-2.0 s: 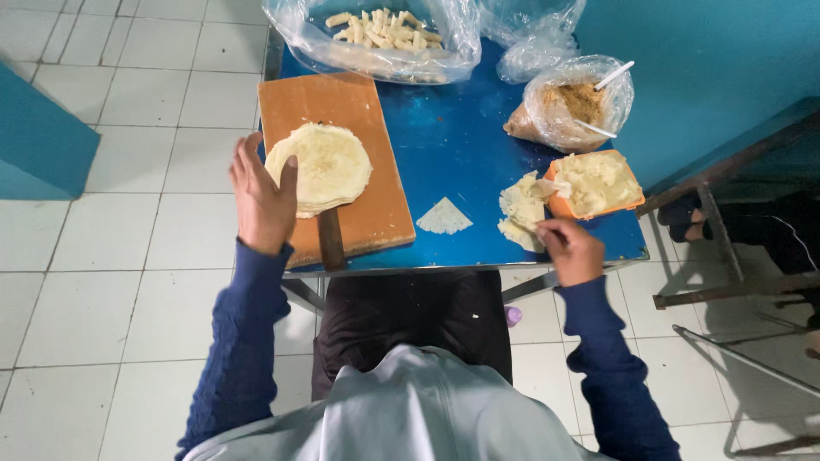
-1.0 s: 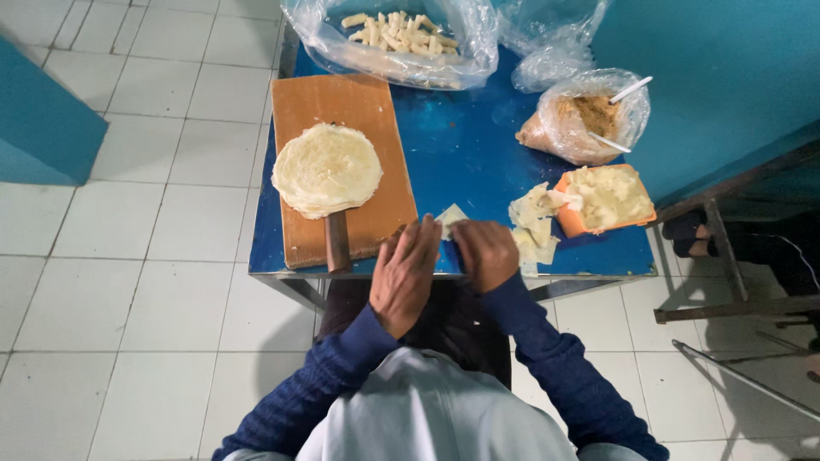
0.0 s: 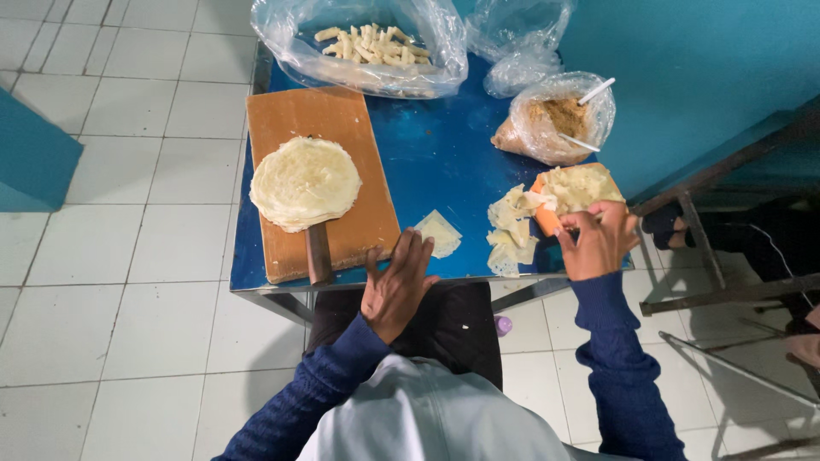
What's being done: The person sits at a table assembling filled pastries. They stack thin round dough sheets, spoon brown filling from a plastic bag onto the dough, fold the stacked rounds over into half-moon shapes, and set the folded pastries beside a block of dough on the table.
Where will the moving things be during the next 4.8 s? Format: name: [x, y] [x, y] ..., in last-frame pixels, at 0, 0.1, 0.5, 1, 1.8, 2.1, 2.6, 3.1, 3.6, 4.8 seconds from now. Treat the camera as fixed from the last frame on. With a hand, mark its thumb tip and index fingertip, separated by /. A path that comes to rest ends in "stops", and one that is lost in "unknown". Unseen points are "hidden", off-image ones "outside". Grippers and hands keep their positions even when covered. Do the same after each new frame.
white plastic spoon: [578, 142] [578, 142] [578, 142] [578, 142] [576, 143] [572, 132] [580, 141] [592, 141] [598, 144] [458, 238]
left hand: [435, 278]/[428, 240] [432, 273]/[424, 237] [432, 273]/[423, 236] [435, 266]/[422, 237] [424, 245]/[411, 235] [416, 240]/[400, 230] [406, 248]/[408, 240] [411, 251]/[416, 241] [408, 245]/[411, 233] [410, 240]/[403, 231]
right hand: [560, 235]/[567, 225] [558, 233]/[569, 221] [458, 241]/[435, 222] [472, 224]/[441, 204] [595, 124]/[592, 126] [594, 130]/[599, 135] [596, 140]/[599, 141] [607, 147]/[609, 147] [621, 154]/[620, 158] [486, 247]/[483, 249]

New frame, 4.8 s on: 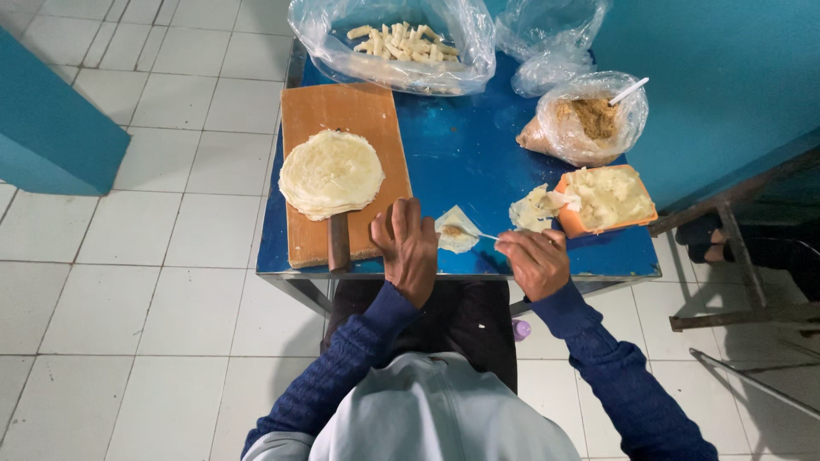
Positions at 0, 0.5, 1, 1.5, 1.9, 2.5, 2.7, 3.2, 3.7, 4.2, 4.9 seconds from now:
white plastic spoon: [477, 234] [615, 131] hidden hidden hidden hidden hidden hidden hidden hidden hidden
left hand: [430, 235]/[423, 226] [427, 235]/[428, 222] [441, 236]/[443, 230] [442, 232]/[446, 212] [445, 227]/[450, 204] [444, 230]/[446, 211] [448, 241]/[450, 217] [439, 225]/[449, 217] [444, 239]/[448, 218] [448, 212]/[449, 213] [442, 218]/[443, 216]
right hand: [506, 246]/[502, 248] [629, 131]/[625, 127] [476, 232]/[483, 226] [475, 231]/[483, 230] [474, 231]/[470, 225] [472, 244]/[465, 218] [468, 243]/[466, 227] [464, 226]/[463, 220] [464, 231]/[460, 224] [459, 226]/[459, 220] [457, 223]/[461, 211]

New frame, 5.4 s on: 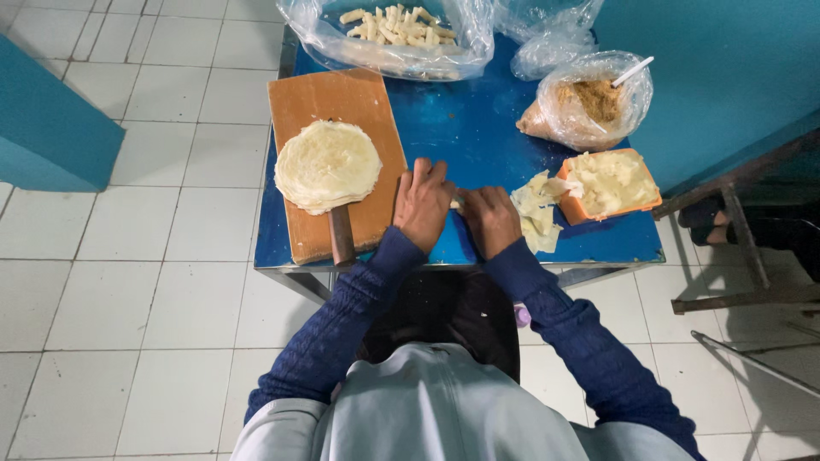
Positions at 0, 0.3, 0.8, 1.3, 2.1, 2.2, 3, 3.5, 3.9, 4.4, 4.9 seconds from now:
brown wooden cutting board: [341, 163] [341, 163] [341, 163] [341, 163] [341, 163] [341, 163] [357, 164] [380, 188] [389, 173] [388, 166] [387, 164]
wooden-handled knife: [340, 210] [340, 210] [340, 210] [341, 198] [343, 175] [324, 150] [335, 98] [338, 139] [332, 157] [323, 165] [283, 179]
stack of round dough sheets: [328, 165] [328, 165] [328, 165] [335, 159] [484, 146] [490, 152] [517, 170] [494, 177] [473, 125] [459, 142] [409, 185]
triangular dough wrapper: [455, 202] [451, 194] [443, 6] hidden hidden hidden hidden hidden hidden hidden hidden
left hand: [444, 198]/[443, 196] [438, 203]/[444, 185] [297, 163]/[277, 168] [282, 159]/[283, 148] [360, 209]/[318, 159] [331, 178]/[304, 141] [329, 110]/[328, 82] [318, 151]/[325, 118] [319, 159]/[317, 138] [346, 173]/[321, 146] [376, 183]/[406, 168]
right hand: [465, 208]/[462, 196] [467, 202]/[458, 187] [451, 44]/[459, 20] [325, 184]/[312, 155] [528, 153]/[516, 134] [536, 160]/[521, 139] [564, 182]/[556, 158] [528, 200]/[530, 174] [509, 122]/[503, 105] [509, 140]/[485, 125] [432, 229]/[421, 193]

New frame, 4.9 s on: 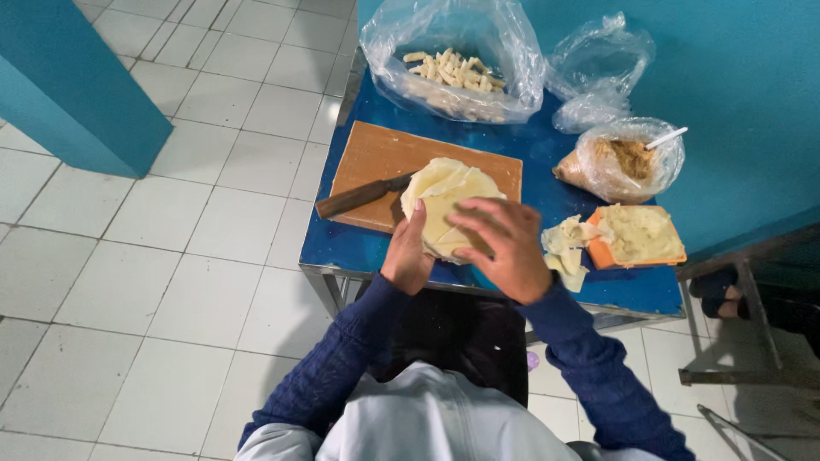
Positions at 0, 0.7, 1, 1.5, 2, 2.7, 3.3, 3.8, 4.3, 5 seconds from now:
stack of round dough sheets: [451, 207] [450, 229] [410, 210] [408, 177] [400, 188] [429, 200] [432, 199] [437, 196] [438, 195] [423, 190]
thin round dough sheet: hidden [500, 204] [544, 146] [478, 193] [475, 206] [490, 204] stops
thin round dough sheet: hidden hidden hidden hidden hidden hidden hidden hidden [450, 196] [530, 206]
left hand: [415, 203]/[443, 194] [420, 233]/[438, 216] [381, 209]/[397, 195] [382, 180]/[397, 158] [368, 200]/[382, 171] [408, 206]/[416, 180] [396, 188]/[423, 176] [405, 200]/[417, 173] [432, 210]/[418, 191] [404, 179]/[397, 169]
right hand: [463, 254]/[460, 218] [514, 182]/[498, 184] [550, 132]/[545, 124] [472, 235]/[460, 219] [484, 189]/[471, 182] [485, 162]/[479, 159] [439, 199]/[440, 194] [450, 167]/[461, 171] [443, 207]/[449, 198] [556, 170]/[548, 167]

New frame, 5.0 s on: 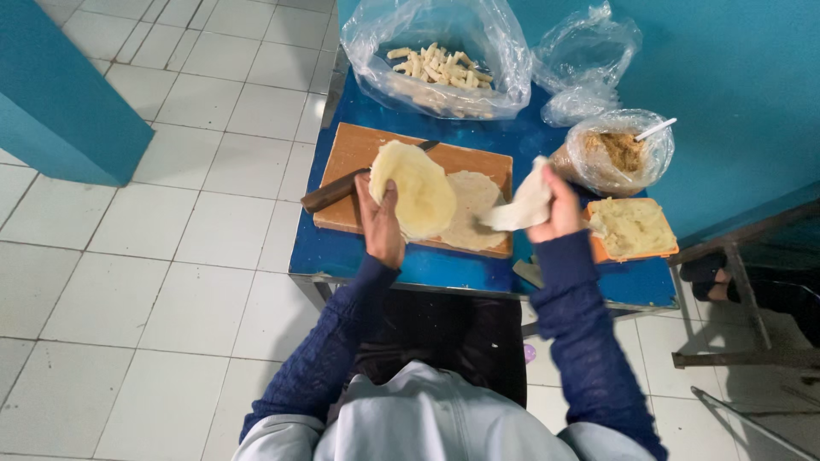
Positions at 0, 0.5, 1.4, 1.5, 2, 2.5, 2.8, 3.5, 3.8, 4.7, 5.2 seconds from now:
wooden-handled knife: [359, 179] [337, 199] [366, 173] stops
stack of round dough sheets: [413, 191] [392, 167] [404, 192] [415, 189] [431, 202] [438, 212] [440, 213] [427, 211] [431, 213] [436, 221] [421, 215]
thin round dough sheet: [521, 202] [472, 203] [477, 207] stops
left hand: [393, 181]/[385, 171] [374, 163]/[366, 154] [355, 196]/[382, 167] [386, 209]/[388, 178] [416, 221]/[407, 196] [421, 238]/[413, 205] [421, 233]/[417, 208] [419, 240]/[418, 208] [423, 242]/[414, 205] [416, 228]/[417, 210] [404, 218]/[408, 201]
right hand: [546, 164]/[538, 161] [450, 224]/[447, 213] [444, 222]/[445, 205] [411, 230]/[422, 207] [436, 230]/[435, 224] [439, 235]/[435, 232] [442, 232]/[436, 232] [433, 236]/[437, 229] [434, 234]/[434, 234] [467, 193]/[462, 202] [455, 208]/[454, 190]

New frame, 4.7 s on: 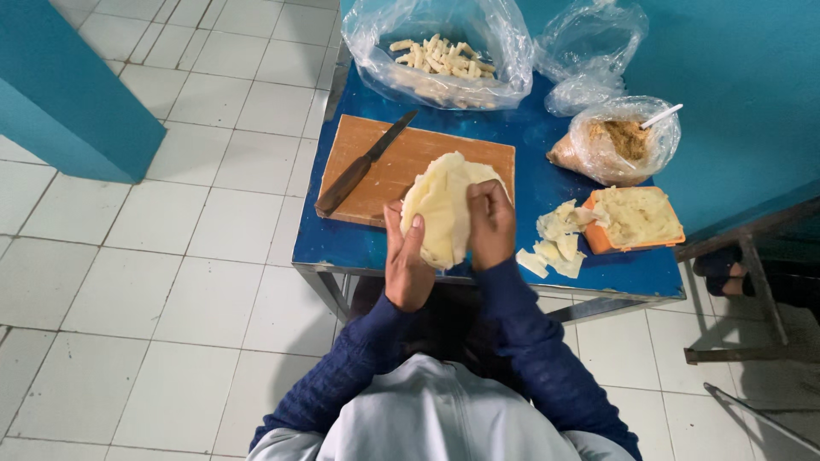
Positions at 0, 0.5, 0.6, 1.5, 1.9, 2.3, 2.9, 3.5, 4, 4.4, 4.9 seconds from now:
stack of round dough sheets: [438, 211] [422, 205] [423, 207] [347, 196] [336, 198] [390, 192] [430, 190] [421, 191] [383, 196] [328, 189] [372, 186]
thin round dough sheet: [460, 207] [460, 200] [458, 201] [546, 179] [465, 191] [462, 191] [477, 184] [477, 184] [477, 184] hidden hidden
thin round dough sheet: hidden hidden hidden hidden hidden hidden [441, 191] [458, 193] [496, 201] [470, 194] [469, 195]
left hand: [418, 218]/[419, 200] [405, 208]/[409, 191] [403, 204]/[407, 190] [300, 195]/[313, 168] [290, 200]/[297, 173] [336, 193]/[369, 163] [423, 203]/[412, 185] [414, 198]/[408, 177] [347, 196]/[350, 169] [285, 196]/[288, 165] [312, 195]/[346, 163]
right hand: [470, 183]/[464, 192] [457, 198]/[456, 181] [457, 200]/[454, 187] [554, 177]/[549, 167] [477, 224]/[467, 208] [468, 221]/[464, 200] [440, 207]/[436, 203] [480, 195]/[470, 177] [542, 196]/[539, 188] [469, 219]/[457, 202] [460, 234]/[454, 202]

